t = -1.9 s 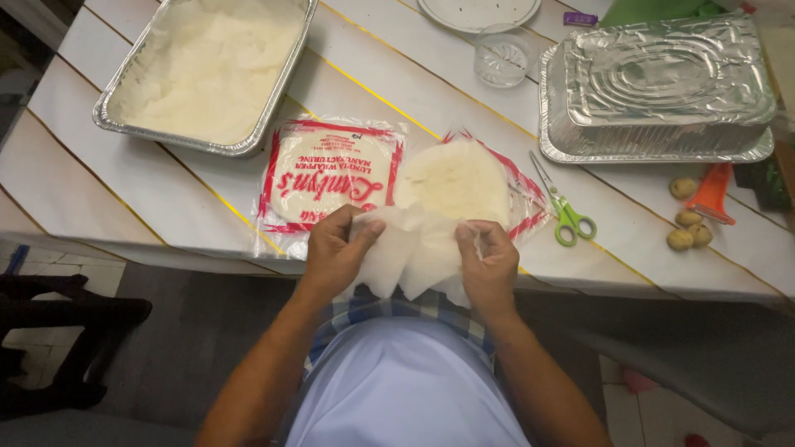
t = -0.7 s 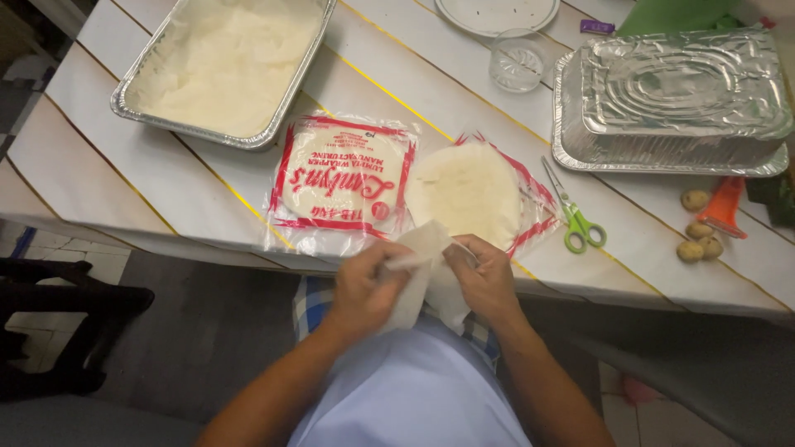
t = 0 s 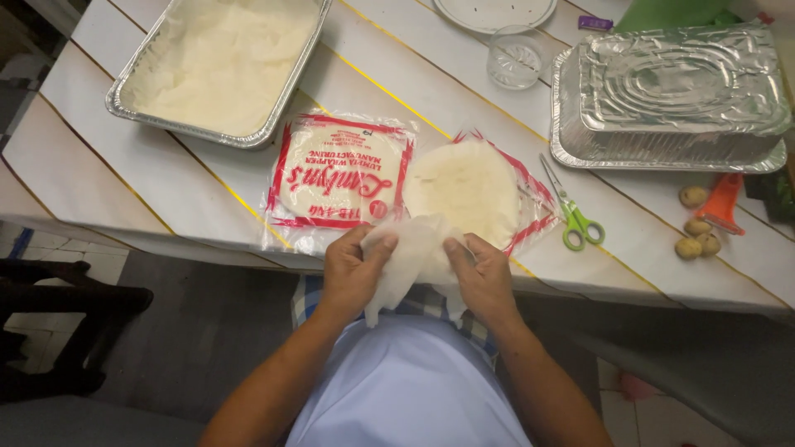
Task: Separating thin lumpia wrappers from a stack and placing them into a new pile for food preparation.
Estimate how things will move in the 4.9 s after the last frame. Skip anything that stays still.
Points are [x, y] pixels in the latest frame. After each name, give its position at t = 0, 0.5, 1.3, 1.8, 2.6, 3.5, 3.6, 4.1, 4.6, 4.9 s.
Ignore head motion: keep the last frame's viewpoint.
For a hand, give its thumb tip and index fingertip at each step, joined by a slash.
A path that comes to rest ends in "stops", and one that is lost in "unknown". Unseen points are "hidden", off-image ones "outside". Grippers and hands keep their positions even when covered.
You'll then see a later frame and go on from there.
thin translucent lumpia wrapper: [396, 263] [397, 262] [390, 257] [410, 253] [399, 247] [412, 262] [405, 273] [387, 261] [359, 259] [335, 266]
left hand: [390, 238]/[389, 242] [382, 232]/[380, 238] [375, 221]/[373, 228] [409, 225]/[409, 223] [400, 219]/[395, 217] [429, 230]/[419, 222] [425, 225]/[420, 221] [397, 219]/[395, 220] [365, 216]/[364, 216] [347, 233]/[348, 224]
right hand: [452, 243]/[447, 257] [454, 244]/[447, 258] [456, 243]/[449, 256] [425, 239]/[436, 253] [447, 218]/[453, 243] [441, 229]/[448, 251] [442, 231]/[451, 253] [453, 227]/[459, 254] [464, 224]/[467, 249] [463, 213]/[468, 240]

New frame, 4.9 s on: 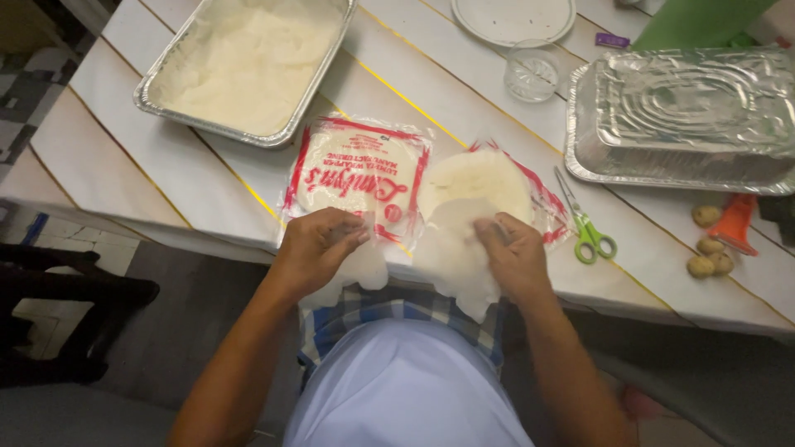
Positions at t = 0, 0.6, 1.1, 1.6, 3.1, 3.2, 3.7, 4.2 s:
thin translucent lumpia wrapper: [352, 263] [279, 216] [138, 172] [75, 144] [251, 99] stops
thin translucent lumpia wrapper: [456, 255] [430, 220] [429, 186] [469, 214] [451, 213] [447, 209] [448, 208] [442, 203]
left hand: [363, 232]/[364, 223] [285, 203]/[285, 205] [109, 151]/[101, 153] [13, 93]/outside [285, 103]/[288, 89] [258, 90]/[268, 87] [254, 127]/[259, 118] [249, 130]/[217, 144]
right hand: [478, 218]/[481, 244] [443, 194]/[439, 202] [437, 147]/[436, 154] [501, 192]/[494, 191] [463, 187]/[459, 189] [459, 183]/[456, 189] [459, 183]/[460, 187] [450, 177]/[447, 184]

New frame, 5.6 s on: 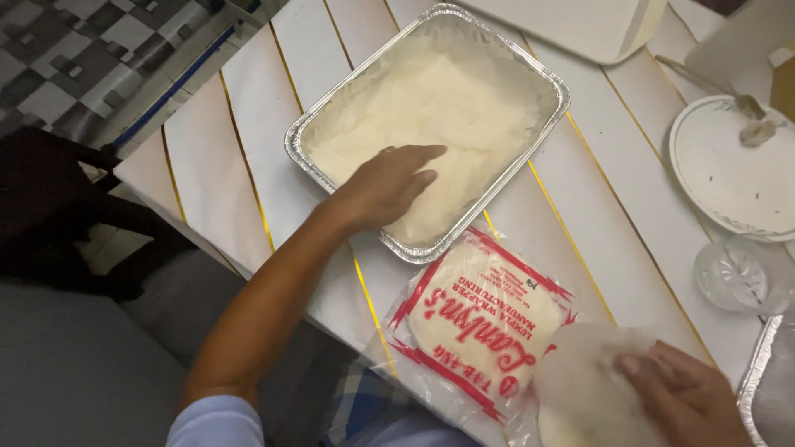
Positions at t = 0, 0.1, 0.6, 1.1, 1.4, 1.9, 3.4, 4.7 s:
thin translucent lumpia wrapper: [594, 382] [600, 372] [397, 175] [430, 156] [441, 147] [436, 146] [446, 162] [430, 138]
left hand: [432, 173]/[442, 151] [413, 178]/[425, 151] [332, 197]/[328, 163] [323, 204]/[318, 172] [318, 208]/[315, 178] [409, 216]/[407, 177] [419, 135]/[422, 131] [418, 99]/[423, 92]
right hand: [623, 360]/[604, 356] [627, 353]/[607, 353] [419, 135]/[425, 145] [468, 114]/[465, 112] [471, 134]/[483, 103] [468, 118]/[483, 83] [496, 145]/[494, 124] [466, 131]/[471, 129]

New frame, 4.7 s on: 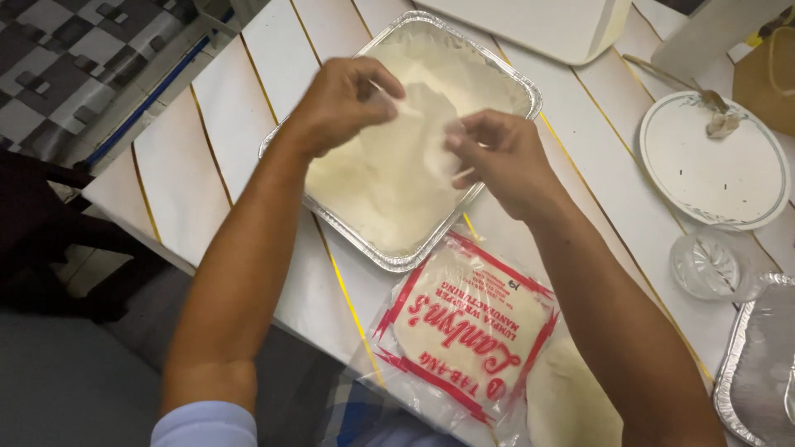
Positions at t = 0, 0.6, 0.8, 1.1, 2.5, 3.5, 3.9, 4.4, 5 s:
thin translucent lumpia wrapper: [407, 151] [435, 165] [431, 169] [431, 169] [431, 169] hidden hidden hidden hidden
left hand: [395, 111]/[400, 103] [428, 123]/[443, 110] [435, 129]/[446, 104] [433, 180]/[439, 168] [427, 235]/[436, 228] [404, 250]/[417, 223] [416, 194]/[427, 181] [434, 176]/[427, 136] [429, 163]/[425, 128]
right hand: [445, 141]/[449, 138] [476, 159]/[484, 141] [476, 164]/[485, 145] [478, 166]/[487, 140] [458, 180]/[453, 176] [517, 223]/[487, 199] [584, 325]/[560, 291] [621, 382]/[598, 347] [689, 435]/[661, 393]

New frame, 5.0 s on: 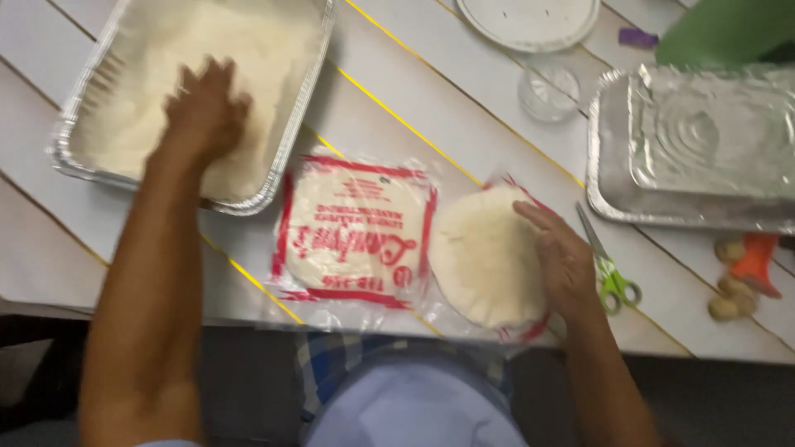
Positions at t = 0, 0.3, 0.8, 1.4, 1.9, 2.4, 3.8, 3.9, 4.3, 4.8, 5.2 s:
thin round lumpia wrapper: [492, 257] [492, 257] [492, 257] [492, 257] [492, 257] [494, 252] [489, 240] [490, 239] [489, 235] [500, 240] [504, 233]
left hand: [244, 95]/[227, 62] [309, 163]/[283, 115] [438, 312]/[434, 280] [473, 336]/[479, 321] [471, 340]/[475, 325] [466, 337]/[470, 322] [492, 327]/[491, 316] [491, 327]/[493, 316] [492, 326]/[491, 313] [511, 283]/[517, 276] [502, 277]/[506, 274]
right hand: [544, 230]/[522, 209] [502, 336]/[532, 271] [494, 334]/[515, 285] [516, 330]/[523, 303] [505, 329]/[507, 318] [518, 319]/[514, 310] [509, 281]/[513, 277] [510, 280]/[514, 276] [510, 269]/[514, 263] [534, 302]/[547, 278] [548, 287]/[547, 274]

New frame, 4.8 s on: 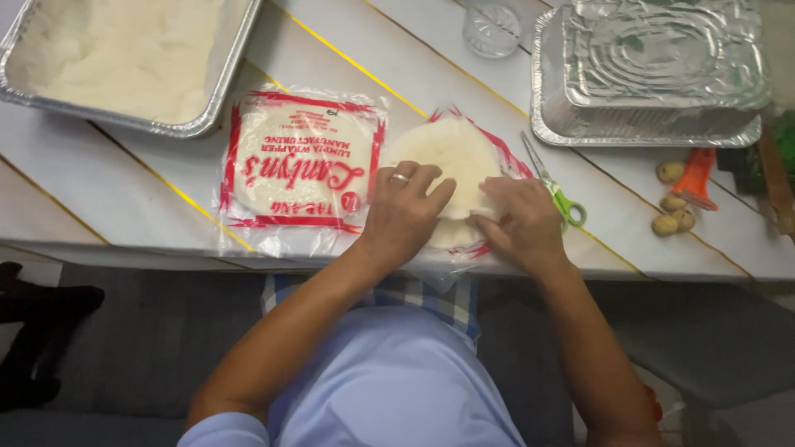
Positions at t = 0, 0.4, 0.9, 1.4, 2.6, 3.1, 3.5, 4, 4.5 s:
thin round lumpia wrapper: [447, 171] [453, 168] [459, 166] [465, 164] [453, 156] [466, 160] [458, 156] [460, 148] [441, 146]
left hand: [447, 195]/[451, 185] [445, 197]/[447, 193] [447, 184]/[446, 179] [453, 185]/[456, 170] [448, 167]/[439, 151] [456, 168]/[461, 149] [442, 162]/[446, 145] [455, 160]/[453, 141] [445, 148]/[435, 129]
right hand: [473, 215]/[483, 190] [488, 203]/[487, 192] [487, 181]/[495, 182] [488, 187]/[497, 176] [487, 163]/[495, 165] [484, 183]/[481, 159] [483, 167]/[485, 167] [486, 153]/[492, 138] [455, 208]/[461, 189]

